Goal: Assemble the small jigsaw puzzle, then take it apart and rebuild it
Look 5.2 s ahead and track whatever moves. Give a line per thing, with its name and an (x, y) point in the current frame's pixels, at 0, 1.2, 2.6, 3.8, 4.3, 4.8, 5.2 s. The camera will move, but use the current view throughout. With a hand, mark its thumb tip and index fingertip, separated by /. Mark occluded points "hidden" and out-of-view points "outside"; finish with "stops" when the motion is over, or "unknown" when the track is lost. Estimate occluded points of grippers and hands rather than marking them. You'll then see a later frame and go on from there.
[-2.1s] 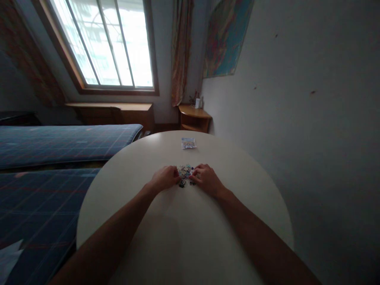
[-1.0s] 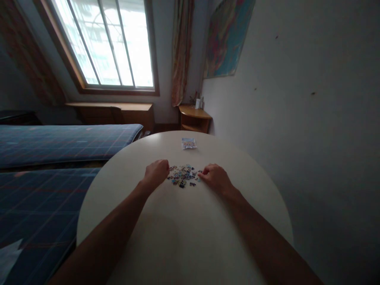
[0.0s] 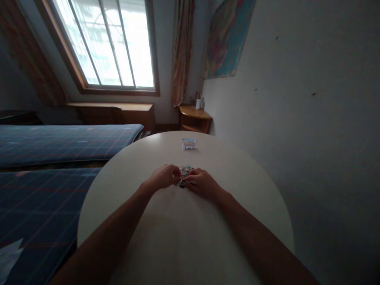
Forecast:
left hand: (178, 179)/(180, 179) (181, 183)/(185, 181) (164, 171)/(166, 172) (182, 180)/(182, 177) (182, 180)/(183, 178) (183, 179)/(184, 179) (181, 175)/(182, 177)
right hand: (186, 184)/(183, 181) (192, 186)/(193, 182) (187, 184)/(183, 175) (188, 184)/(183, 176) (192, 177)/(189, 169) (197, 173)/(198, 167) (192, 178)/(189, 171)

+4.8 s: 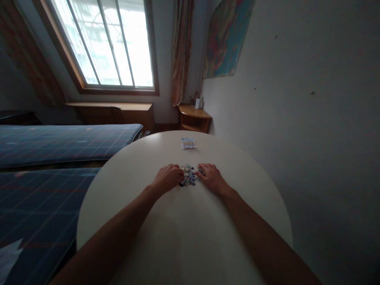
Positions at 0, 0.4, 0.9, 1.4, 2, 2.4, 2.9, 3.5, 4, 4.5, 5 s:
left hand: (182, 178)/(184, 179) (181, 175)/(182, 176) (179, 171)/(180, 172) (164, 163)/(164, 162) (166, 164)/(167, 164) (182, 174)/(183, 172) (176, 168)/(178, 167) (167, 167)/(168, 167) (180, 174)/(180, 170) (180, 174)/(181, 174) (176, 175)/(180, 173)
right hand: (196, 173)/(197, 166) (192, 178)/(188, 171) (188, 186)/(184, 180) (191, 178)/(189, 168) (205, 170)/(205, 168) (207, 170)/(206, 170) (193, 177)/(189, 174) (192, 182)/(190, 179) (189, 186)/(186, 183) (189, 185)/(186, 183) (191, 180)/(187, 179)

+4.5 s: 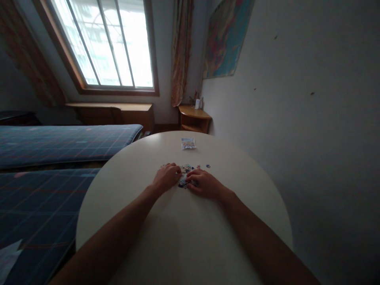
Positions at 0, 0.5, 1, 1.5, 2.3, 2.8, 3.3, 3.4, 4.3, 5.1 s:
left hand: (180, 174)/(181, 174) (176, 175)/(180, 173) (175, 172)/(178, 170) (175, 172)/(178, 170) (174, 172)/(177, 169) (170, 171)/(177, 168) (161, 170)/(169, 168) (164, 170)/(170, 169) (179, 171)/(181, 171) (178, 173)/(182, 173)
right hand: (189, 185)/(185, 184) (191, 180)/(187, 180) (190, 177)/(186, 176) (190, 176)/(188, 175) (188, 177)/(187, 176) (184, 182)/(180, 175) (185, 185)/(181, 177) (185, 185)/(182, 175) (184, 188)/(181, 179) (187, 183)/(185, 174)

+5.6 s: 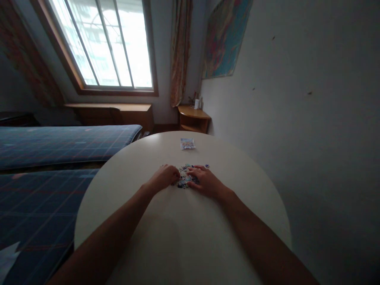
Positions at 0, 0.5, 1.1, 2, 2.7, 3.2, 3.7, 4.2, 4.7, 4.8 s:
left hand: (178, 179)/(180, 180) (181, 179)/(181, 177) (183, 178)/(186, 174) (184, 176)/(183, 170) (184, 177)/(185, 174) (186, 176)/(189, 173) (186, 176)/(188, 172) (183, 174)/(186, 171) (179, 171)/(181, 167) (179, 171)/(181, 167)
right hand: (188, 184)/(186, 174) (190, 180)/(188, 173) (187, 183)/(184, 172) (187, 178)/(184, 174) (202, 172)/(201, 173) (204, 178)/(198, 177) (207, 175)/(205, 176) (191, 177)/(187, 168) (193, 175)/(190, 169) (194, 174)/(192, 169)

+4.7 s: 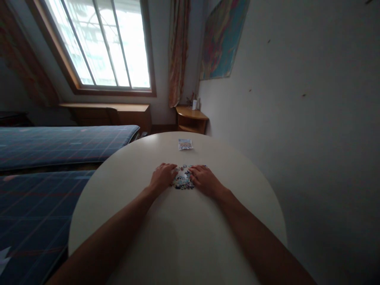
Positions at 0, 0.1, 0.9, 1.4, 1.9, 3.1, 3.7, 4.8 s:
right hand: (191, 176)/(188, 169) (192, 175)/(189, 169) (193, 176)/(189, 172) (194, 175)/(192, 175) (192, 175)/(191, 173) (200, 171)/(198, 168) (202, 171)/(201, 167) (200, 170)/(196, 169)

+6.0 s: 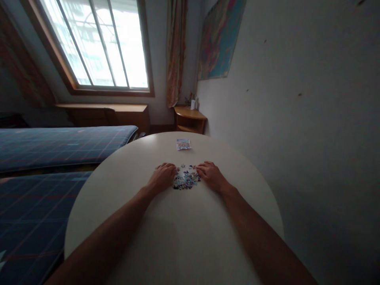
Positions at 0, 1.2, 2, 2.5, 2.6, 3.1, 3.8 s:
left hand: (176, 169)/(178, 171) (169, 170)/(168, 161) (173, 173)/(168, 163) (179, 181)/(177, 166) (178, 177)/(175, 165) (172, 170)/(171, 163) (168, 168)/(169, 164)
right hand: (197, 170)/(195, 169) (188, 178)/(187, 169) (199, 173)/(201, 164) (185, 186)/(187, 169) (185, 188)/(186, 170) (179, 192)/(182, 172) (187, 178)/(189, 167)

